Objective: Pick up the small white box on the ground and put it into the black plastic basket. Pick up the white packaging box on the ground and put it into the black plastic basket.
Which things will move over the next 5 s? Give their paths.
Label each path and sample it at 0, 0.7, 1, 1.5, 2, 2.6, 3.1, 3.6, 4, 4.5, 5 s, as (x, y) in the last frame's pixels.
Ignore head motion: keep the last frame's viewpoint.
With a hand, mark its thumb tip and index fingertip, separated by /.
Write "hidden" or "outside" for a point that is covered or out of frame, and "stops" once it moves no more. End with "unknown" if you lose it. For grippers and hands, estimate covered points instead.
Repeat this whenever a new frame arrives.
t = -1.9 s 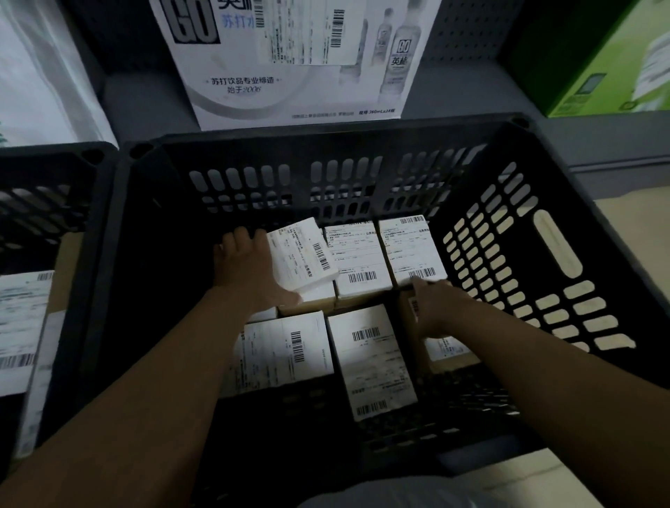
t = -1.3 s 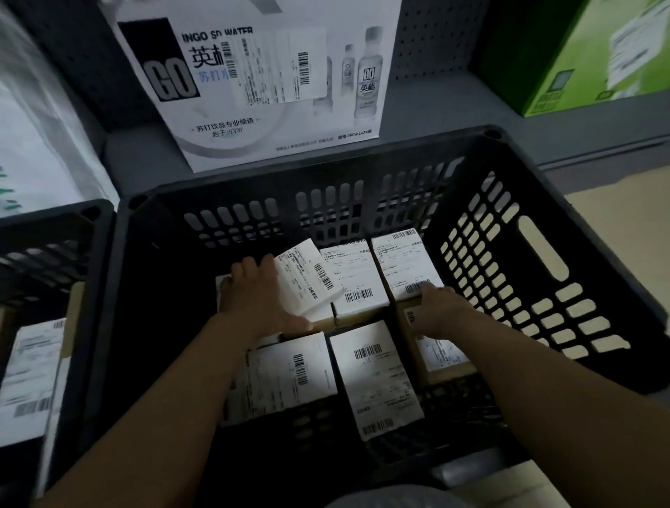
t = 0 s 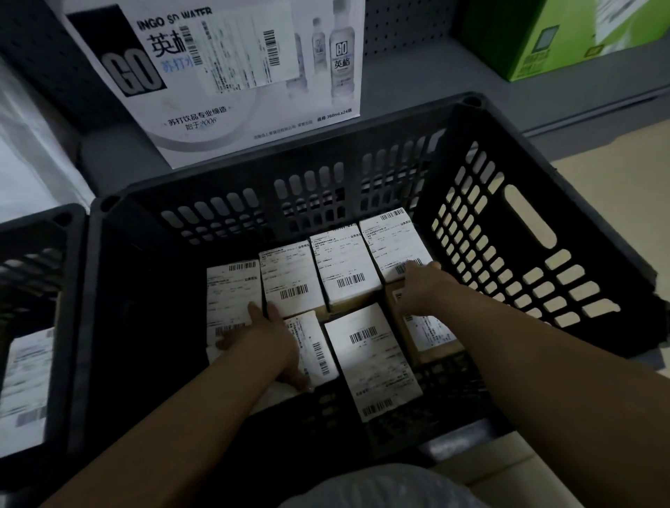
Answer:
left hand: (315, 384)/(270, 297) (301, 385)/(289, 297) (271, 363)/(260, 267) (270, 356)/(252, 266) (310, 288)/(281, 254) outside unknown
right hand: (403, 307)/(411, 272) (401, 305)/(410, 268) (402, 305)/(411, 265) (396, 298)/(405, 268) (355, 294)/(355, 263) (453, 50)/outside unknown

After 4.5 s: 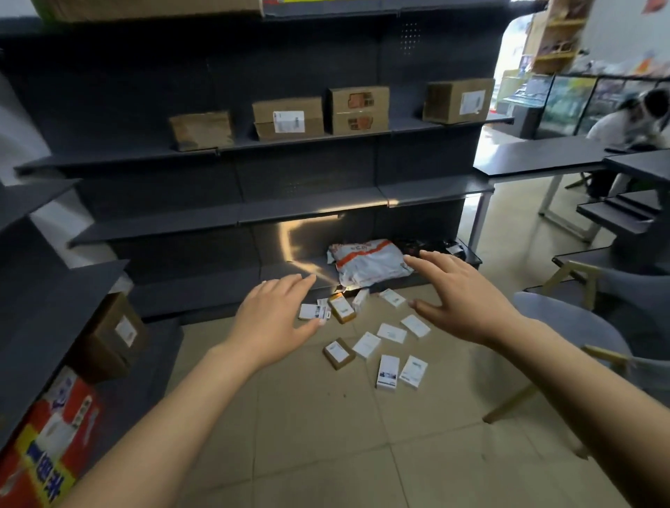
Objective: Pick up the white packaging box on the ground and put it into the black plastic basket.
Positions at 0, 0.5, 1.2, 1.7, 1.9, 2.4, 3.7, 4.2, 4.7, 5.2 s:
white packaging box with printed photos and red mark: (388, 372) (388, 372) (388, 372) (388, 372) (388, 372) (388, 372) (388, 368) (389, 372) (371, 330) (366, 326)
left hand: (326, 314)/(316, 266) (313, 257)/(308, 232) (308, 218)/(307, 205) (309, 224)/(313, 216) (311, 237)/(315, 228) (317, 258)/(317, 249) (365, 318)/(372, 308) (354, 324)/(360, 314) (321, 322)/(327, 305) (320, 320)/(324, 299)
right hand: (405, 297)/(402, 248) (379, 258)/(380, 231) (348, 220)/(352, 206) (349, 228)/(359, 220) (344, 238)/(353, 231) (358, 268)/(367, 264) (378, 355)/(398, 358) (376, 359)/(397, 359) (362, 329)/(376, 319) (357, 324)/(371, 311)

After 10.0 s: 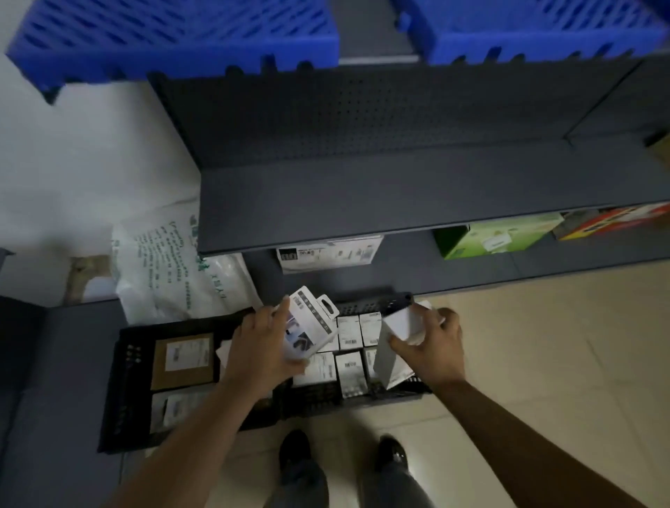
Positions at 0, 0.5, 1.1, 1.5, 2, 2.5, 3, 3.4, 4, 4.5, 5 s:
white packaging box with printed photos and red mark: (400, 346) (365, 364) (357, 377) (355, 376) stops
white packaging box with photos and hang tab: (288, 333) (307, 352) (323, 337) (326, 340) (329, 336) (322, 340) (317, 341) (314, 340) (311, 335) (312, 348) (315, 351)
left hand: (311, 360)/(284, 295) (318, 375)/(304, 335) (335, 348)/(327, 316) (338, 350)/(332, 319) (342, 346)/(336, 316) (334, 350)/(328, 320) (328, 352)/(325, 320) (318, 354)/(323, 322) (315, 349)/(314, 317) (314, 356)/(304, 326) (315, 357)/(308, 335)
right hand: (386, 341)/(412, 313) (355, 352)/(374, 339) (341, 348)/(359, 345) (336, 356)/(355, 343) (337, 362)/(353, 344) (331, 360)/(345, 342) (336, 370)/(350, 339) (342, 376)/(346, 344) (346, 379)/(343, 343) (345, 379)/(349, 341) (345, 379)/(349, 341)

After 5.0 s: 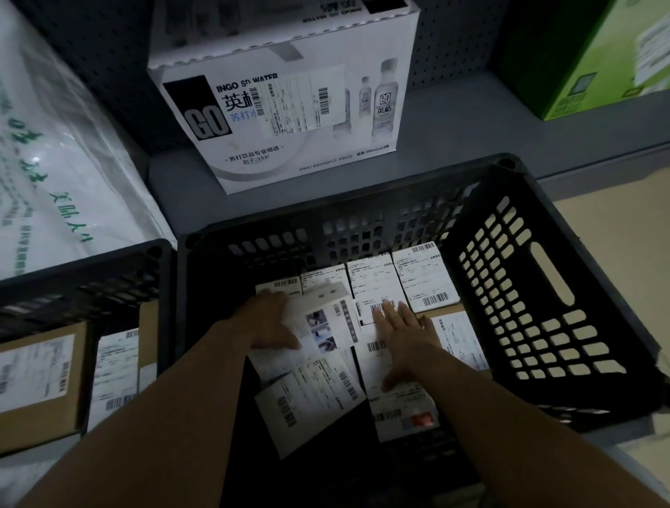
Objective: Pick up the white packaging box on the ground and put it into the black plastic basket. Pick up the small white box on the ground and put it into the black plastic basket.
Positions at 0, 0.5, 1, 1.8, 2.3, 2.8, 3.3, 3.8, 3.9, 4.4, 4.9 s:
small white box with shipping label: (310, 399) (310, 399) (310, 399) (319, 396) (320, 372) (321, 372) (312, 374) (312, 374) (312, 374) (312, 374) hidden
white packaging box with photos and hang tab: (304, 331) (302, 293) (295, 298) (295, 294) (295, 294) (295, 294) (295, 294) (295, 294) (295, 294) (295, 294) hidden
left hand: (302, 345)/(286, 300) (307, 311)/(290, 275) (302, 320)/(294, 272) (301, 415)/(294, 358) (322, 401)/(312, 335) (326, 401)/(315, 329) (351, 317)/(347, 290) (377, 244)/(359, 188) (378, 206)/(351, 134) unknown
right hand: (383, 387)/(378, 302) (382, 387)/(378, 303) (383, 388)/(377, 304) (384, 389)/(377, 303) (384, 390)/(378, 304) (384, 391)/(377, 305) (373, 339)/(378, 285) (401, 293)/(414, 235) (438, 242)/(445, 175) unknown

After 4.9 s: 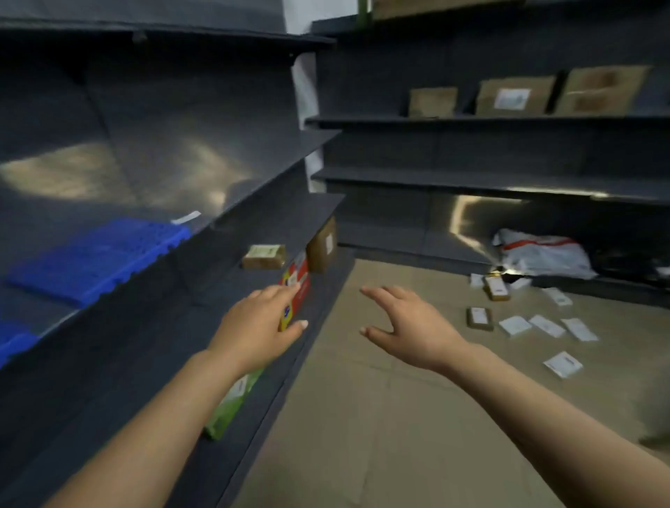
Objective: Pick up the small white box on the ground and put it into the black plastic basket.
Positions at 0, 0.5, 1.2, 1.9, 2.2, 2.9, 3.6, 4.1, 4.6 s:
small white box with hang tab and barcode label: (520, 284) (520, 284) (520, 284) (520, 284) (520, 284) (520, 284) (520, 284) (515, 285) (506, 285)
left hand: (308, 317)/(301, 275) (430, 256)/(434, 232) (519, 212)/(520, 193) (522, 188)/(523, 178) (534, 188)/(534, 179) (511, 231)/(508, 224) (497, 271)/(493, 263) (490, 271)/(486, 262) (497, 280)/(496, 269)
right hand: (361, 324)/(359, 280) (494, 273)/(505, 246) (566, 220)/(574, 206) (568, 203)/(574, 196) (574, 204)/(575, 198) (540, 248)/(539, 242) (516, 281)/(512, 273) (515, 289)/(507, 282) (510, 284)/(508, 280)

